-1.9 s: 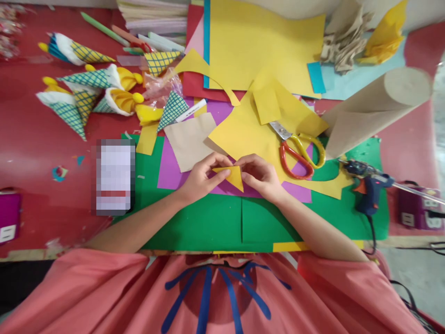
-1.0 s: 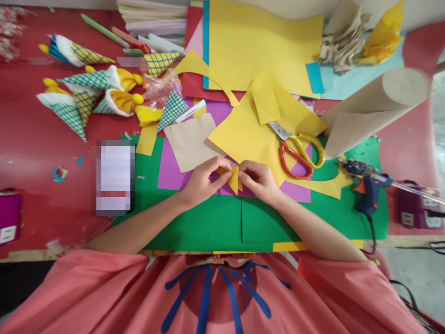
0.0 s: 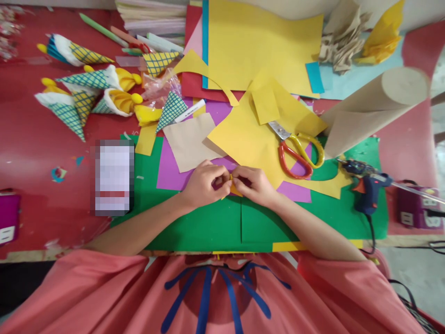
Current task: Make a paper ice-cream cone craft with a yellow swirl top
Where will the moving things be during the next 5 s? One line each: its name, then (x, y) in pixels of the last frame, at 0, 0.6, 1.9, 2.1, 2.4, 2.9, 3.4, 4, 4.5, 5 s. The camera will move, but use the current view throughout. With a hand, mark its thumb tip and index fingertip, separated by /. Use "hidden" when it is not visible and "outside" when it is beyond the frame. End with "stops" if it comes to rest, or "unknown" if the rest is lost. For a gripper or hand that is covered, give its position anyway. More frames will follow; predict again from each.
small folded yellow paper: (234, 186) (232, 187) (230, 179) stops
left hand: (230, 179)/(224, 185) (230, 176)/(225, 184) (232, 180)/(221, 186) (230, 177)/(221, 185) (232, 176)/(221, 185) (232, 176)/(222, 186) (232, 175)/(222, 183) (231, 174)/(224, 183) (231, 176)/(227, 178) (228, 173)/(225, 173)
right hand: (232, 181)/(233, 186) (228, 185)/(233, 186) (232, 175)/(234, 180) (229, 179)/(236, 184) (231, 178)/(236, 185) (232, 179)/(233, 184) (229, 180)/(236, 187) (230, 180)/(234, 187) (233, 177)/(231, 180) (234, 171)/(236, 177)

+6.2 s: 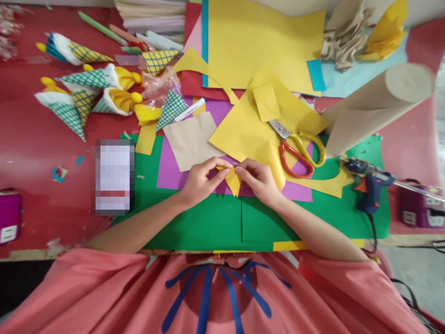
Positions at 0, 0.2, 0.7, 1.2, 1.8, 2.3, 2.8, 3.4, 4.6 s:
right hand: (235, 167)/(238, 176) (234, 168)/(237, 177) (232, 171)/(237, 179) (234, 173)/(233, 173) (232, 171)/(236, 177) (236, 171)/(237, 177) (237, 169)/(235, 173) (234, 176)/(234, 174) (237, 170)/(238, 168)

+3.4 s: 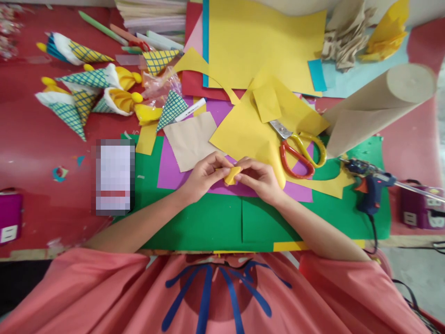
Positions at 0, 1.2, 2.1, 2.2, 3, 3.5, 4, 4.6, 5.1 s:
left hand: (232, 169)/(229, 169) (228, 173)/(227, 169) (227, 170)/(224, 156) (227, 169)/(223, 155) (226, 174)/(228, 171) (230, 180)/(232, 180) (226, 180)/(229, 177) (229, 175)/(230, 171) (234, 180)/(236, 176)
right hand: (234, 177)/(234, 174) (238, 170)/(238, 168) (238, 174)/(239, 161) (240, 173)/(241, 162) (240, 170)/(243, 166) (237, 180)/(235, 175) (242, 175)/(241, 176) (240, 175)/(239, 176) (237, 178)/(236, 179)

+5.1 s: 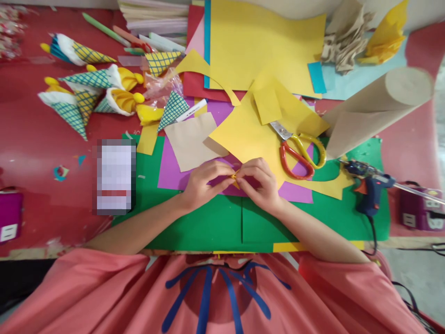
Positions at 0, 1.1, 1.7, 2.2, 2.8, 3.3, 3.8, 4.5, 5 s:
left hand: (234, 181)/(236, 176) (229, 172)/(231, 168) (231, 169)/(234, 166) (232, 169)/(233, 168) (233, 172)/(235, 168) (230, 173)/(234, 169) (228, 175)/(232, 171) (226, 174)/(233, 168) (230, 176)/(237, 167)
right hand: (237, 178)/(236, 179) (241, 169)/(239, 168) (238, 182)/(235, 166) (239, 178)/(238, 169) (240, 166)/(240, 167) (237, 173)/(237, 161) (240, 169)/(239, 169) (242, 172)/(242, 171) (239, 173)/(240, 173)

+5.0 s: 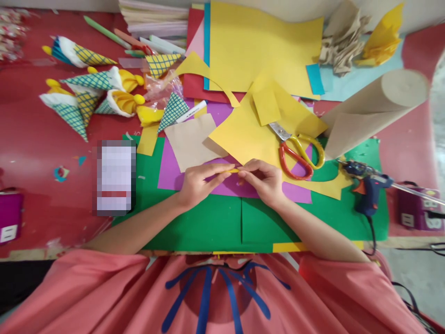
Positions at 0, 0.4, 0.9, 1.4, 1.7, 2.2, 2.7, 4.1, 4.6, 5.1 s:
white marker with blue tip: (191, 112) (191, 112) (191, 112) (191, 112) (191, 112) (191, 112) (191, 112) (191, 112) (192, 110) (192, 126)
beige paper square: (191, 142) (191, 142) (191, 142) (191, 142) (191, 142) (191, 142) (191, 142) (191, 142) (191, 142) (200, 157)
left hand: (230, 176)/(236, 167) (229, 174)/(234, 170) (230, 174)/(233, 166) (230, 171)/(230, 170) (233, 173)/(232, 172) (232, 171)/(230, 170) (232, 172)/(231, 168) (228, 171)/(224, 172) (199, 135)/(201, 123) (189, 132)/(186, 134)

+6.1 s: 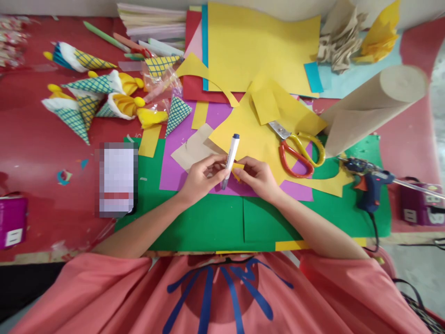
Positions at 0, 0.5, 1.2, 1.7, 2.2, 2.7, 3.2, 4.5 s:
small folded yellow paper: (237, 169) (234, 173) (235, 173) (233, 176) (231, 175) (231, 168) (227, 167) (234, 168)
white marker with blue tip: (231, 161) (233, 159) (234, 159) (236, 164) (233, 166) (232, 186) (234, 183) (225, 180)
left hand: (230, 170)/(230, 160) (229, 173)/(225, 159) (228, 173)/(224, 159) (229, 175)/(229, 162) (226, 167)/(226, 165) (231, 171)/(227, 164) (224, 162)/(215, 161) (226, 170)/(225, 168)
right hand: (232, 170)/(231, 169) (229, 173)/(232, 179) (230, 173)/(228, 170) (231, 170)/(227, 169) (231, 172)/(224, 171) (233, 168)/(231, 172) (228, 178)/(232, 161) (234, 171)/(233, 159)

